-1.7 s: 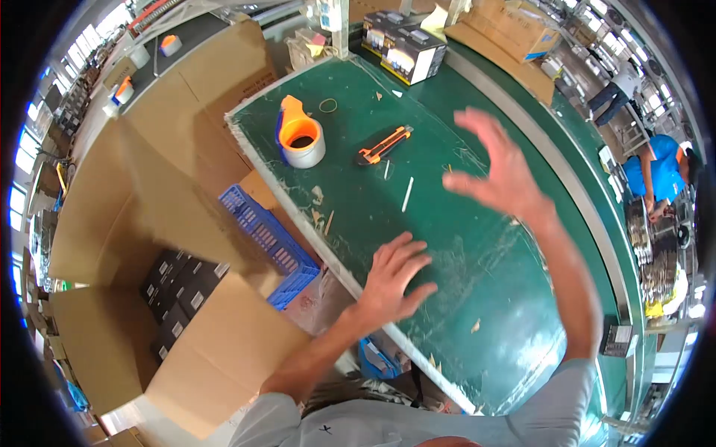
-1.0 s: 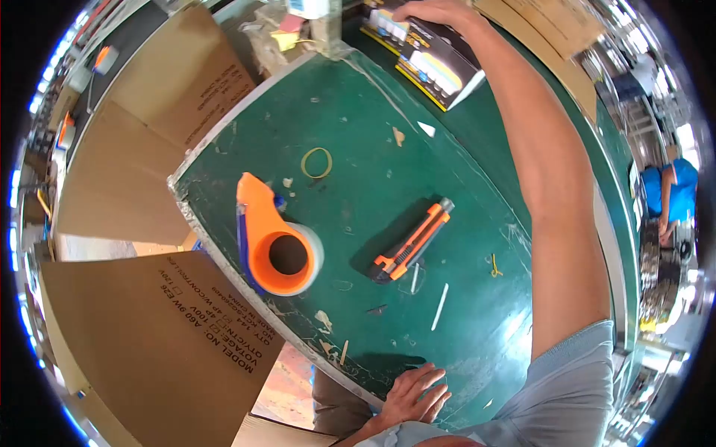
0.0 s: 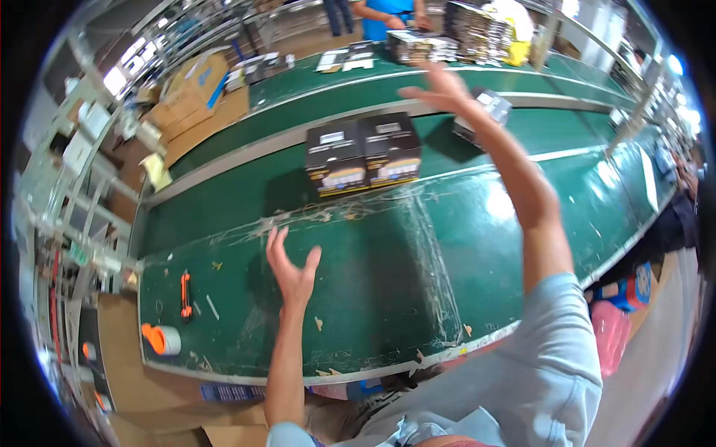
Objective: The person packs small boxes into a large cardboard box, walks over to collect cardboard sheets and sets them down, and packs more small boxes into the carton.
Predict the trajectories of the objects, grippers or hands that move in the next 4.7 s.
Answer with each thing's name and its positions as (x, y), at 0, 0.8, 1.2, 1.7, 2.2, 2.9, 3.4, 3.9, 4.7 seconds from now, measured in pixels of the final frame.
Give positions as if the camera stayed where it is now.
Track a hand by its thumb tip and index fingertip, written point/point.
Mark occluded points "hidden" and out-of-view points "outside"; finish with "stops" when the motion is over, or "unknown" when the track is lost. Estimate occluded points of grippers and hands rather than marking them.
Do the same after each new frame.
row of small black boxes: (362, 152) (337, 160) (218, 225) hidden outside outside outside outside outside
left hand: (315, 251)/(285, 231) (264, 186)/(260, 181) (173, 347)/(138, 327) unknown
right hand: (404, 94)/(415, 65) (408, 132)/(415, 121) (365, 118)/(366, 100) unknown

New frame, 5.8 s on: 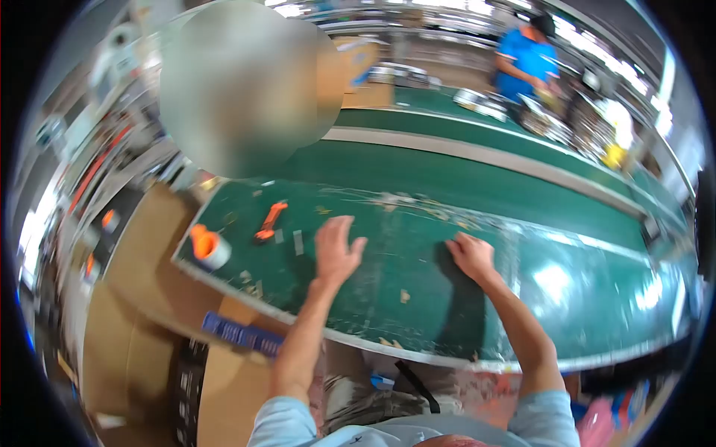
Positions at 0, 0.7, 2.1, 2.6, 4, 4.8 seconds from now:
left hand: (361, 241)/(351, 219) (364, 242)/(352, 223) (359, 244)/(336, 218) (361, 244)/(336, 217) (364, 244)/(350, 215) (365, 243)/(351, 217)

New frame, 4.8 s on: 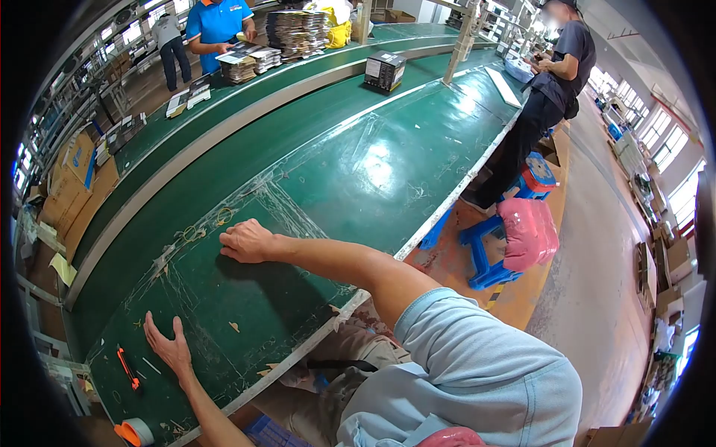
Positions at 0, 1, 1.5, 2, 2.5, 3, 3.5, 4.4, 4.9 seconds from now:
small black box: (384, 70) (384, 70) (384, 70) (384, 70) (384, 70) (384, 70) (384, 70) (311, 91) (290, 98)
right hand: (224, 253)/(232, 243) (224, 253)/(232, 243) (220, 253)/(230, 245) (220, 254)/(229, 247) (220, 254)/(229, 246) (221, 252)/(231, 245) (272, 148)/(275, 127) (326, 96)/(331, 75) (307, 98)/(317, 76)

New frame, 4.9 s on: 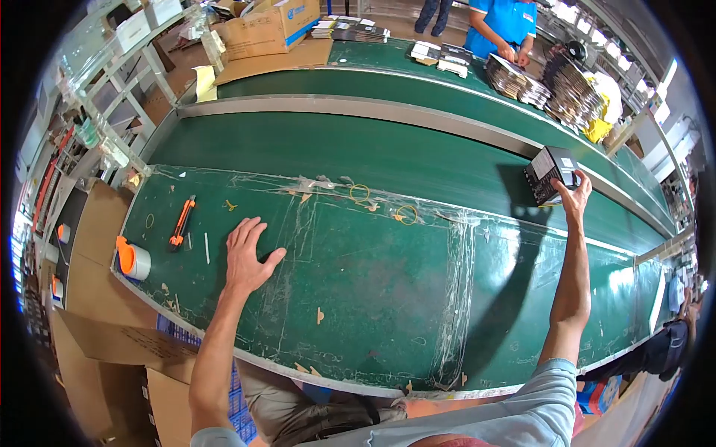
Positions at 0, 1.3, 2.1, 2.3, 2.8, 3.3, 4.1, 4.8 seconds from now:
small black box: (552, 174) hidden (128, 371) (142, 363) hidden hidden hidden hidden

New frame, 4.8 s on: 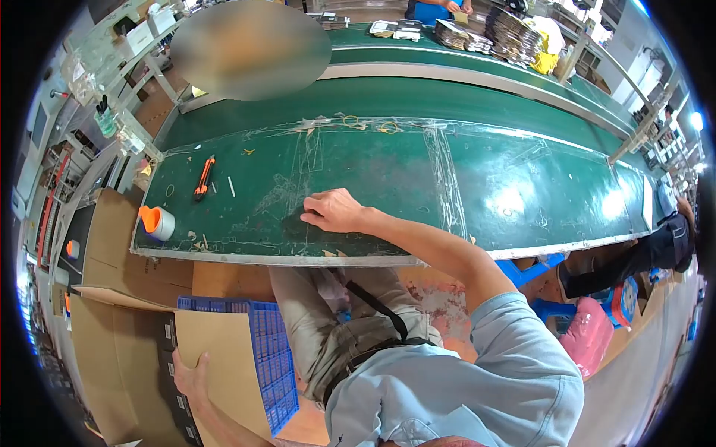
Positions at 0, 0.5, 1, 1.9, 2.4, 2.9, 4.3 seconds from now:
left hand: (204, 359)/(181, 346) (205, 358)/(181, 346) (204, 359)/(176, 347) (312, 188)/(307, 180) (332, 168)/(326, 172) (328, 167)/(324, 171) (326, 167)/(323, 171)
right hand: (305, 218)/(315, 213) (305, 218)/(315, 213) (304, 219)/(314, 213) (296, 113)/(291, 125) (439, 105)/(388, 107) (440, 131)/(394, 126) (465, 194)/(396, 190)

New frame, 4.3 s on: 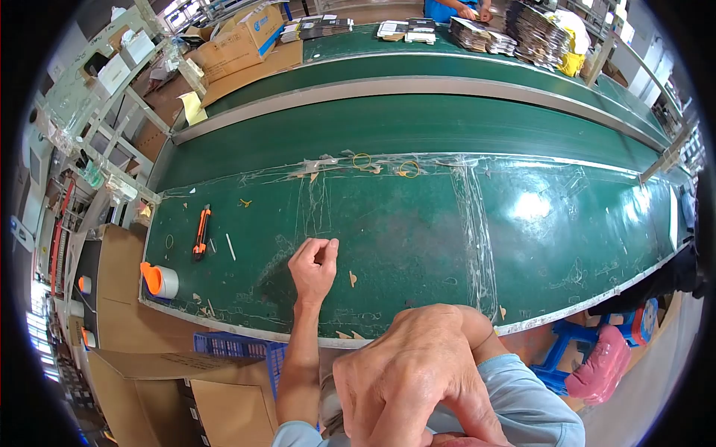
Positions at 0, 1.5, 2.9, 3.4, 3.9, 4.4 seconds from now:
right hand: outside/(416, 429) outside outside (495, 446)/(421, 440) (528, 446)/(411, 430) outside/(405, 444)

